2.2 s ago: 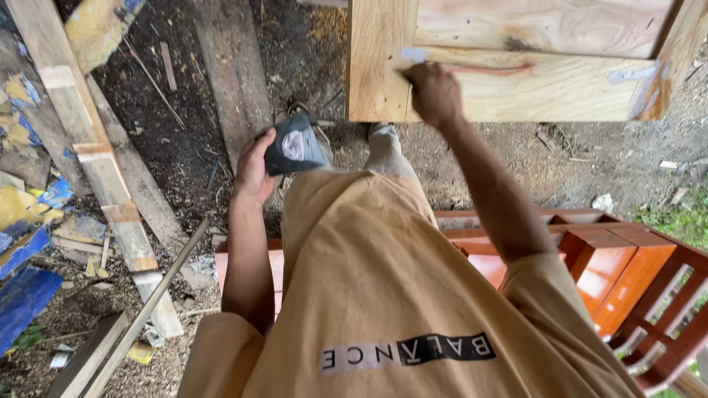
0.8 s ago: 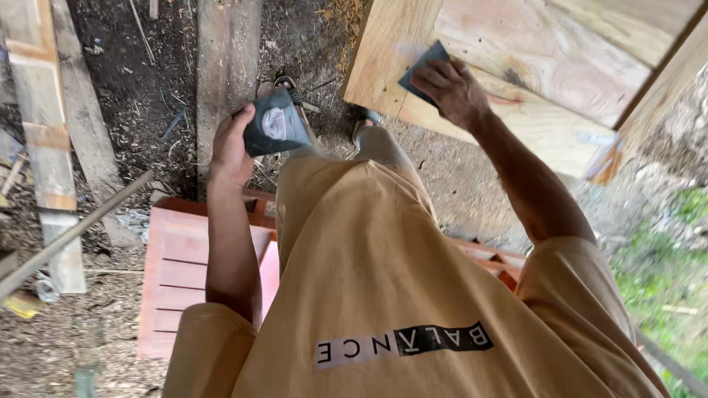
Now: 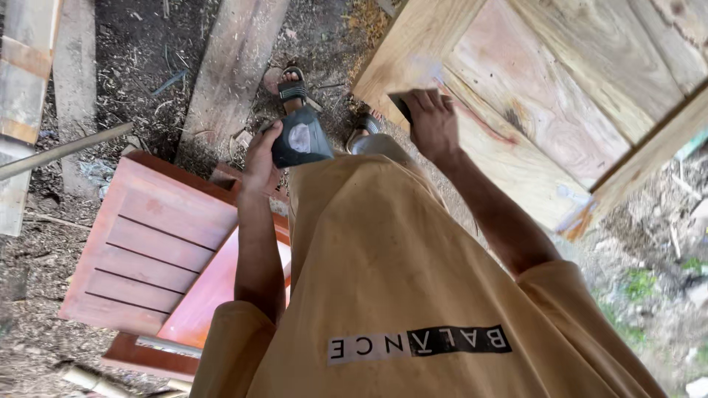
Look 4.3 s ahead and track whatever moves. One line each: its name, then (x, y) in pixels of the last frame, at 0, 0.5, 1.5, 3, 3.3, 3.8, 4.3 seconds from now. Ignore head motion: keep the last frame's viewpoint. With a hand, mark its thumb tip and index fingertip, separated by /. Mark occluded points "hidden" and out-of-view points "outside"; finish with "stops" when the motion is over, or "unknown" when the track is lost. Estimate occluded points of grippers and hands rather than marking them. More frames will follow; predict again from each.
wide metal scraper with putty blob: (300, 139) (290, 101) (299, 153) (376, 194) (374, 194) (395, 163) (425, 137)
small dark metal scraper: (403, 104) (389, 106) (421, 111) (417, 115) (422, 119) (446, 134) (492, 127)
left hand: (275, 123)/(285, 119) (268, 78)/(281, 78) (276, 144)/(284, 138) (356, 192)/(362, 183) (353, 191)/(359, 182) (371, 168)/(375, 153) (404, 123)/(417, 101)
right hand: (416, 116)/(404, 95) (400, 119)/(392, 102) (432, 135)/(410, 122) (442, 132)/(414, 116) (444, 136)/(414, 118) (459, 145)/(441, 131) (492, 151)/(482, 146)

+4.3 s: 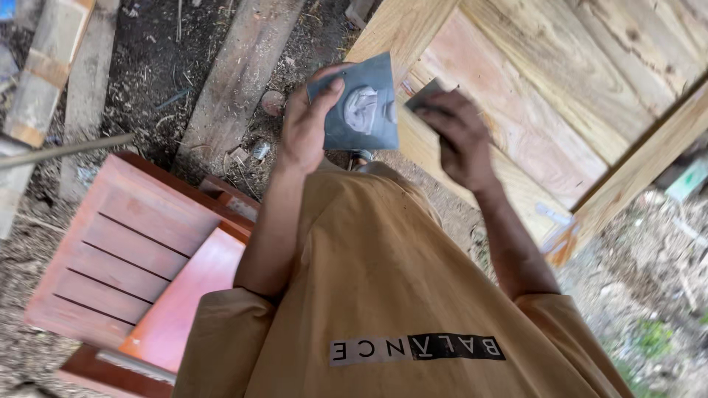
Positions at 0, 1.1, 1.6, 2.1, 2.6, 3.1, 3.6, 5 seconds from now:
wide metal scraper with putty blob: (361, 106) (297, 71) (356, 53) (246, 41) (277, 55) (303, 69) (380, 80) (320, 88)
small dark metal scraper: (427, 99) (379, 96) (396, 109) (406, 104) (423, 117) (417, 113) (398, 113) (478, 155)
left hand: (336, 86)/(354, 71) (276, 38)/(290, 55) (331, 11)/(339, 31) outside/(232, 14) (265, 12)/(273, 27) (297, 31)/(303, 48) (383, 43)/(382, 63) (309, 52)/(315, 62)
right hand: (432, 129)/(416, 117) (390, 106)/(372, 89) (398, 120)/(378, 105) (396, 117)/(402, 91) (419, 126)/(422, 104) (419, 125)/(418, 106) (396, 135)/(384, 115) (463, 159)/(468, 144)

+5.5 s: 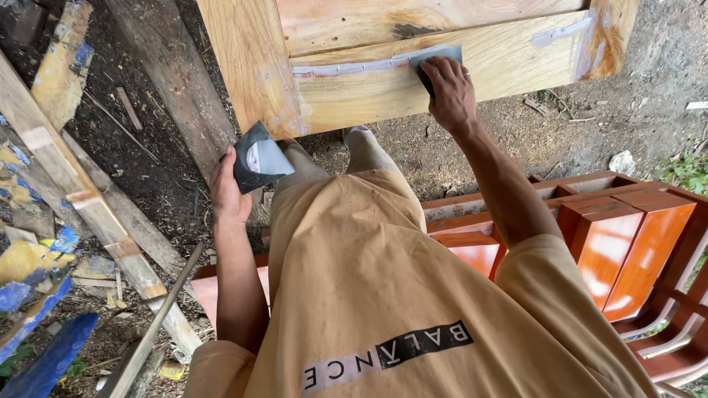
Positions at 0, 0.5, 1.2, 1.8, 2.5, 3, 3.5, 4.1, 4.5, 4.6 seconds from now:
wide metal scraper with putty blob: (260, 158) (270, 165) (319, 115) (292, 152) (208, 125) (99, 83) (190, 111) (203, 123) (210, 132) (199, 129)
small dark metal scraper: (436, 63) (408, 72) (378, 147) (343, 105) (358, 10) (313, 21) (373, 16) outside outside outside
left hand: (227, 148)/(241, 143) (238, 153)/(251, 146) (272, 116)/(286, 90) (253, 161)/(255, 130) (159, 121)/(175, 96) (32, 76)/(59, 66) (141, 90)/(161, 83) (158, 105)/(173, 97) (165, 119)/(181, 109) (158, 120)/(174, 110)
right hand: (440, 84)/(427, 62) (407, 87)/(397, 67) (369, 152)/(355, 144) (377, 126)/(348, 119) (362, 5)/outside (330, 13)/(328, 9) (392, 7)/outside outside outside outside

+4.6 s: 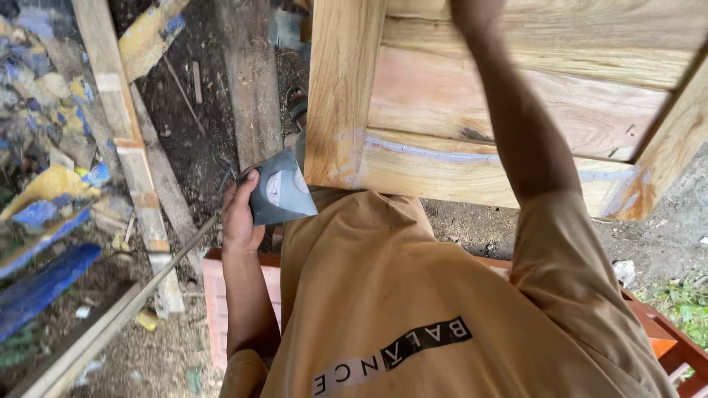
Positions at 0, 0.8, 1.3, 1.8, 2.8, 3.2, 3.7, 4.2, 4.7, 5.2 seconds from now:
wide metal scraper with putty blob: (281, 190) (327, 102) (309, 54) (242, 143) (275, 138) (287, 122) (295, 60) (262, 119) (266, 130) (268, 140)
small dark metal scraper: (502, 131) (442, 166) (398, 121) (397, 66) (417, 35) (423, 50) (372, 104) (421, 23) (468, 43) (465, 56)
left hand: (254, 177)/(266, 169) (309, 70)/(326, 74) (273, 25)/(298, 34) (215, 117)/(231, 116) (252, 112)/(266, 111) (265, 94)/(282, 98) (251, 44)/(275, 55) (228, 101)/(247, 101) (234, 106)/(250, 110) (237, 120)/(250, 121)
right hand: (444, 10)/(436, 12) (431, 164)/(433, 151) (413, 130)/(381, 124) (413, 64)/(393, 47) (416, 56)/(399, 37) (430, 51)/(406, 36) (395, 109)/(360, 103) (426, 52)/(415, 32) (463, 65)/(454, 40) (468, 65)/(456, 48)

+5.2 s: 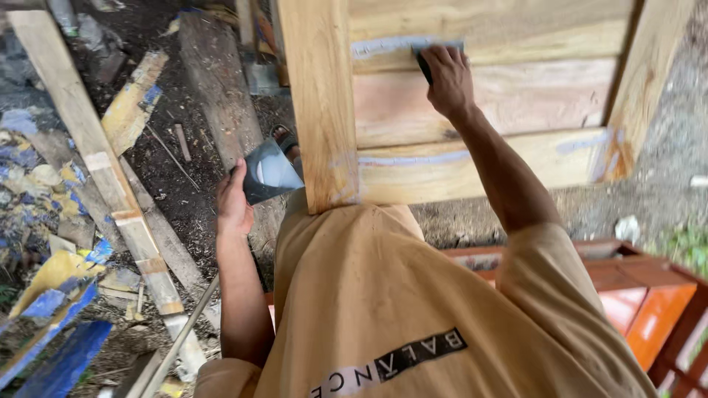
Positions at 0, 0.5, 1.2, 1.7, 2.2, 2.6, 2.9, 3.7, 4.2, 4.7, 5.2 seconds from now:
wide metal scraper with putty blob: (270, 172) (271, 173) (266, 174) (272, 169) (283, 158) (293, 151) (295, 155) (301, 152) (331, 118) (316, 122) (255, 174)
small dark metal scraper: (436, 56) (391, 40) (384, 51) (390, 57) (408, 47) (427, 49) (427, 51) (418, 57) (366, 114) (390, 124) (366, 82)
left hand: (239, 160)/(249, 158) (238, 166)/(253, 163) (234, 164)/(249, 161) (240, 160)/(255, 158) (251, 144)/(267, 144) (264, 137)/(277, 138) (266, 135)/(281, 136) (273, 132)/(288, 131) (294, 114)/(307, 101) (277, 113)/(304, 105) (215, 171)/(233, 160)
right hand: (440, 64)/(426, 51) (395, 48)/(393, 54) (386, 73)/(370, 47) (392, 73)/(378, 58) (407, 70)/(395, 42) (424, 67)/(413, 44) (430, 79)/(418, 44) (418, 73)/(406, 54) (382, 144)/(359, 136) (420, 144)/(380, 142) (382, 101)/(366, 84)

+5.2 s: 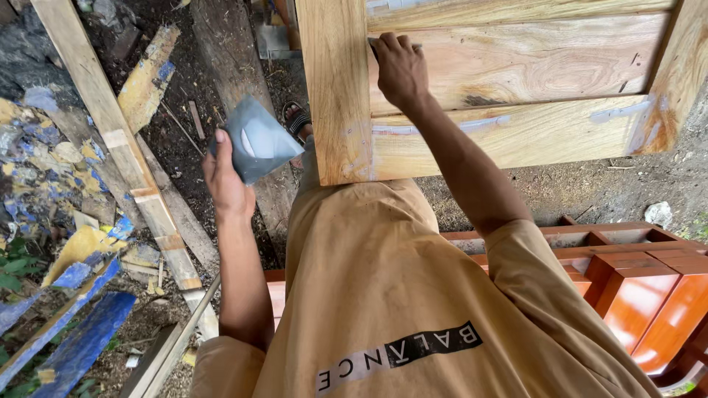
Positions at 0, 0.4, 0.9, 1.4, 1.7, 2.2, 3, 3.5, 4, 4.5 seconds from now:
wide metal scraper with putty blob: (258, 139) (275, 147) (281, 157) (284, 156) (295, 153) (294, 154) (297, 164) (300, 157) (305, 166) (299, 166)
small dark metal scraper: (376, 45) (376, 46) (379, 48) (393, 60) (385, 44) (379, 44) (382, 45) (389, 51) (379, 80) (380, 23)
left hand: (216, 133)/(236, 124) (238, 141)/(256, 135) (246, 150)/(261, 142) (251, 149)/(268, 142) (263, 143)/(279, 139) (264, 151)/(278, 146) (264, 159)/(279, 152) (269, 149)/(284, 143) (273, 154)/(287, 149) (268, 157)/(283, 151)
right hand: (393, 66)/(377, 48) (391, 54)/(377, 43) (390, 56)/(375, 46) (390, 76)/(374, 55) (393, 51)/(384, 41) (392, 62)/(378, 54) (397, 55)/(385, 47) (405, 62)/(389, 58) (402, 70)/(380, 71) (405, 28)/(382, 29)

